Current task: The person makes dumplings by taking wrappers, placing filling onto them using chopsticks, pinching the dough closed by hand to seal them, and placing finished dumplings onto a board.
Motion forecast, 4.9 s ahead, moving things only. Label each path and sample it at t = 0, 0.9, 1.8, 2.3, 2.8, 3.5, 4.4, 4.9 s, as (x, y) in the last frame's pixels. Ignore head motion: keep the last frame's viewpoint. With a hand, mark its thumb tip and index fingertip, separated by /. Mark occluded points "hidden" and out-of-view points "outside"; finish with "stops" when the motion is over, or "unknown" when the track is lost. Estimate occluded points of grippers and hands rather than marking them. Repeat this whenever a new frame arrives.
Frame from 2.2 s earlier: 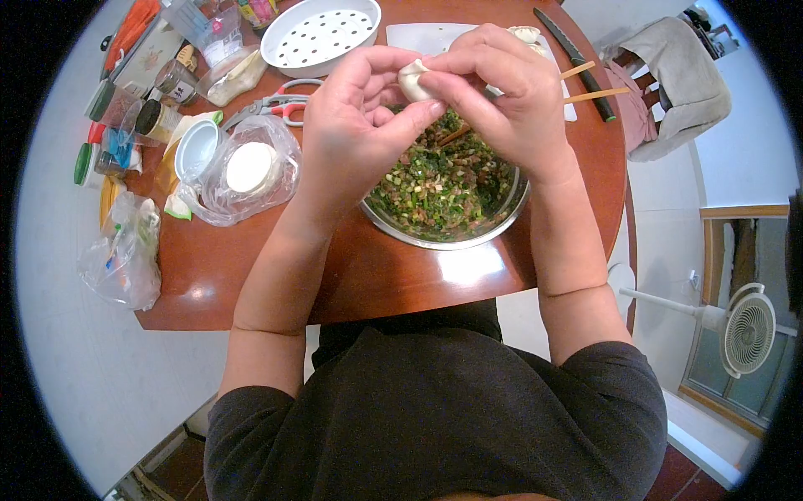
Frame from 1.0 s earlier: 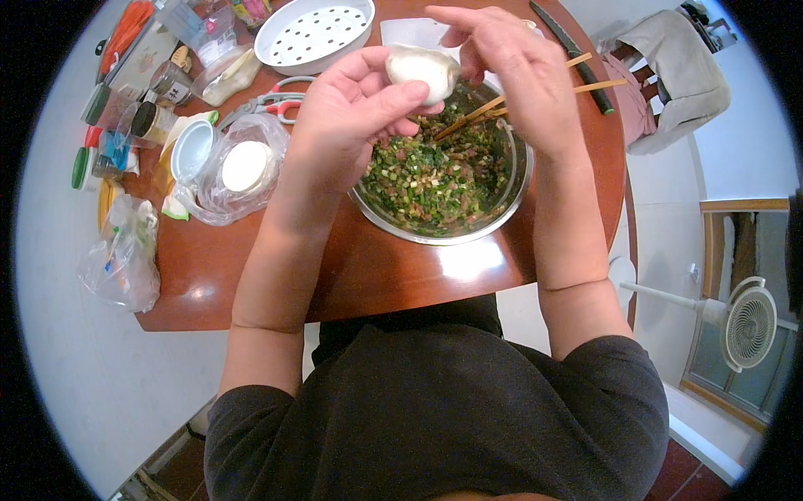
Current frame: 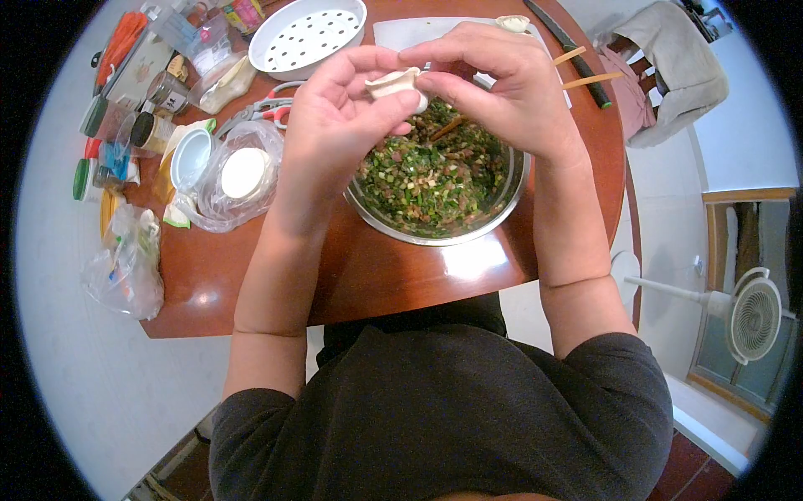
pleated white dumpling: (399, 88) (415, 81) (538, 78) stops
round dumpling wrapper: hidden hidden hidden hidden hidden (251, 172) (221, 164) (284, 94)
pair of wooden chopsticks: (565, 73) (565, 73) (565, 73) (565, 73) (525, 113) (505, 133) (603, 157) (570, 148)
left hand: (410, 92)/(401, 61) (411, 100)/(396, 41) (404, 87)/(399, 41) (386, 81)/(380, 36) (223, 117)/(221, 104) (247, 185)/(241, 166) (207, 164)/(210, 160) (245, 116)/(280, 79)
right hand: (425, 79)/(419, 61) (432, 99)/(418, 62) (540, 81)/(540, 67) (563, 96)/(569, 59) (546, 51)/(514, 48) (525, 81)/(501, 88) (579, 76)/(565, 85) (548, 69)/(535, 85)

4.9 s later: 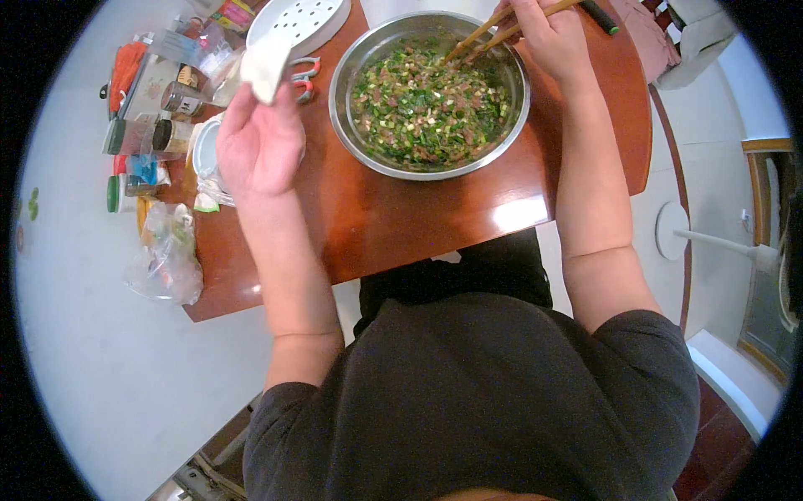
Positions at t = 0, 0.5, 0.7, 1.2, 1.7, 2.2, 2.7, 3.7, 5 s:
round dumpling wrapper: (266, 65) (322, 54) (327, 53) (320, 54) (327, 55) (398, 60) (397, 60) (395, 61) (377, 61)
pair of wooden chopsticks: (514, 23) (506, 6) (479, 11) (472, 15) (493, 10) (472, 11) (491, 7) (462, 10) (491, 4)
left hand: (236, 91)/(260, 54) (302, 67)/(307, 39) (313, 68)/(310, 42) (303, 66)/(302, 42) (303, 63)/(314, 38) (353, 58)/(396, 37) (354, 60)/(393, 42) (354, 57)/(396, 40) (328, 59)/(369, 35)
right hand: outside/(510, 5) outside outside outside outside outside outside outside outside

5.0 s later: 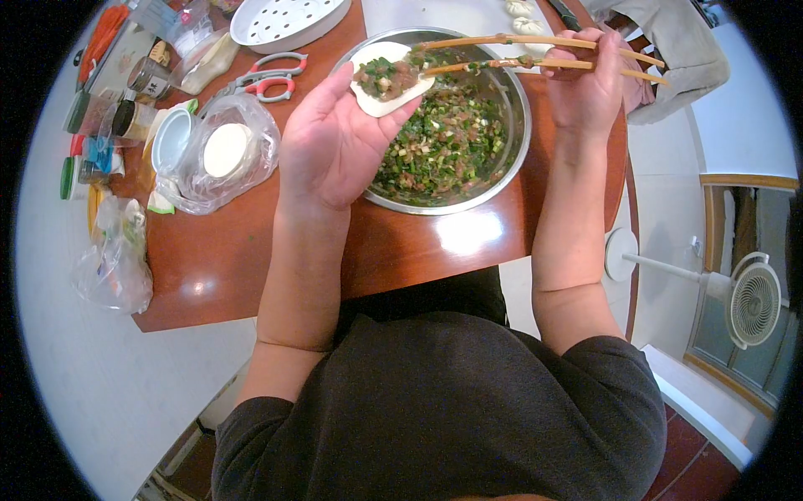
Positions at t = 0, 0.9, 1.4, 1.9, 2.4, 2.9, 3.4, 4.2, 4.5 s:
round dumpling wrapper: (390, 78) (405, 83) (397, 79) (397, 79) (338, 66) (348, 65) (379, 73) (389, 77) (394, 81)
pair of wooden chopsticks: (540, 51) (518, 48) (537, 46) (531, 50) (554, 65) (536, 66) (527, 47) (537, 61) (539, 45)
left hand: (337, 65)/(387, 45) (365, 68)/(405, 53) (360, 70)/(390, 51) (356, 69)/(396, 51) (308, 66)/(324, 43) (316, 66)/(328, 43) (350, 70)/(377, 50) (363, 70)/(385, 50) (372, 73)/(396, 51)
right hand: (617, 43)/(582, 37) (601, 36)/(569, 33) (614, 42)/(585, 37) (606, 37)/(573, 34) (588, 26)/(565, 41) (573, 25)/(552, 44) (602, 37)/(577, 35) (560, 27)/(540, 44) (617, 37)/(617, 33)

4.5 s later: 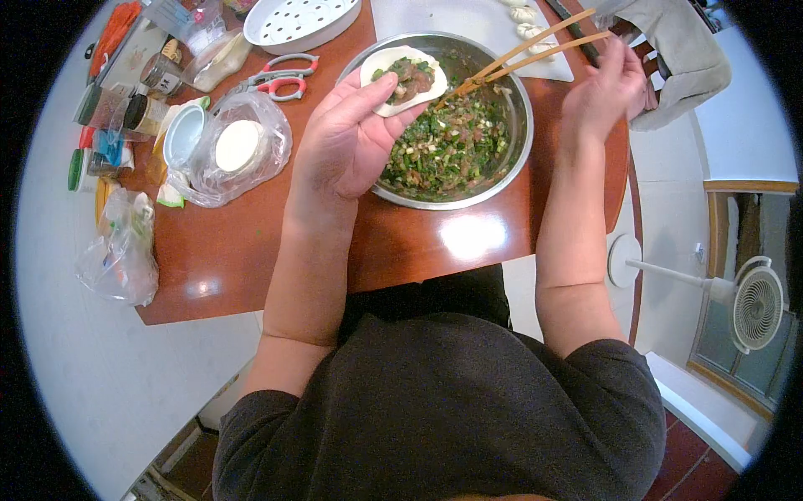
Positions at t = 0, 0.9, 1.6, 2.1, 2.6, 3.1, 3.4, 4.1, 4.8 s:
round dumpling wrapper: (403, 80) (414, 83) (419, 91) (421, 111) (413, 115) (404, 102) (407, 107) (411, 114) (433, 70)
left hand: (382, 73)/(405, 53) (388, 72)/(415, 58) (397, 76)/(426, 62) (411, 94)/(425, 77) (424, 103)/(426, 86) (417, 100)/(414, 69) (426, 102)/(419, 77) (435, 116)/(421, 94) (426, 60)/(435, 41)
right hand: (614, 40)/(615, 36) (477, 75)/(453, 66) (468, 96)/(461, 86) (457, 112)/(453, 90) (453, 110)/(448, 98) (448, 116)/(432, 93) (449, 114)/(444, 104) (447, 119)/(440, 105) (462, 90)/(463, 76)

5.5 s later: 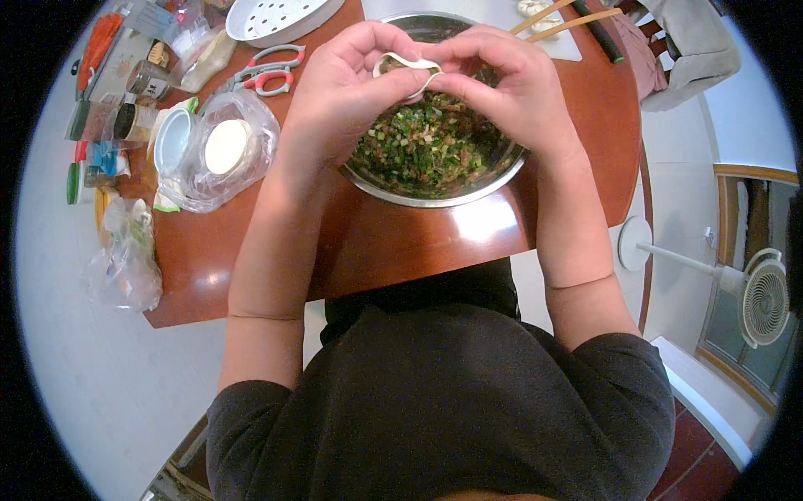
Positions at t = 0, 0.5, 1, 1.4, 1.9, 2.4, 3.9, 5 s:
round dumpling wrapper: (406, 75) (427, 57) (429, 66) (426, 66) (430, 72) (387, 62) (361, 76) (355, 76)
pair of wooden chopsticks: (527, 33) (527, 33) (527, 33) (527, 33) (527, 33) (529, 28) (515, 47) (565, 45)
left hand: (424, 70)/(416, 50) (397, 39)/(418, 29) (407, 49)/(424, 40) (412, 51)/(425, 43) (412, 54)/(436, 48) (359, 58)/(385, 42) (329, 60)/(375, 41) (319, 59)/(357, 44)
right hand: (435, 78)/(431, 56) (467, 52)/(462, 47) (452, 74)/(443, 57) (453, 74)/(452, 65) (459, 65)/(456, 54) (524, 16)/(508, 14) (571, 20)/(538, 12) (570, 17)/(553, 16)

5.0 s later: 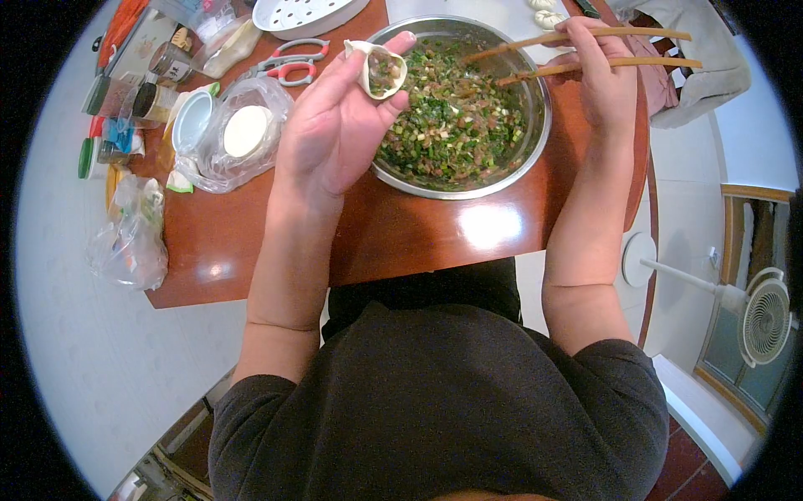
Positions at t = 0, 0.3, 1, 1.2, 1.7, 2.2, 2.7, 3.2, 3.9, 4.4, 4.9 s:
round dumpling wrapper: (380, 69) (406, 76) (428, 87) (429, 94) (424, 106) (425, 84) (423, 102) (428, 107) (437, 105) (436, 105) (447, 87)
pair of wooden chopsticks: (575, 50) (570, 50) (525, 43) stops
left hand: (348, 50)/(384, 40) (385, 61)/(413, 44) (422, 111)/(417, 68) (427, 115)/(417, 68) (431, 110)/(420, 66) (414, 87)/(414, 66) (426, 99)/(425, 78) (436, 113)/(431, 91) (425, 106)/(421, 84) (426, 108)/(426, 89) (417, 81)/(421, 65)
right hand: (582, 27)/(567, 26) (592, 27)/(576, 25) (630, 25)/(629, 19) (492, 89)/(476, 63) (460, 97)/(450, 88) (455, 94)/(450, 82) (451, 104)/(446, 92) (456, 106)/(449, 93) (457, 96)/(450, 89) (459, 94)/(451, 89) (472, 79)/(465, 71)

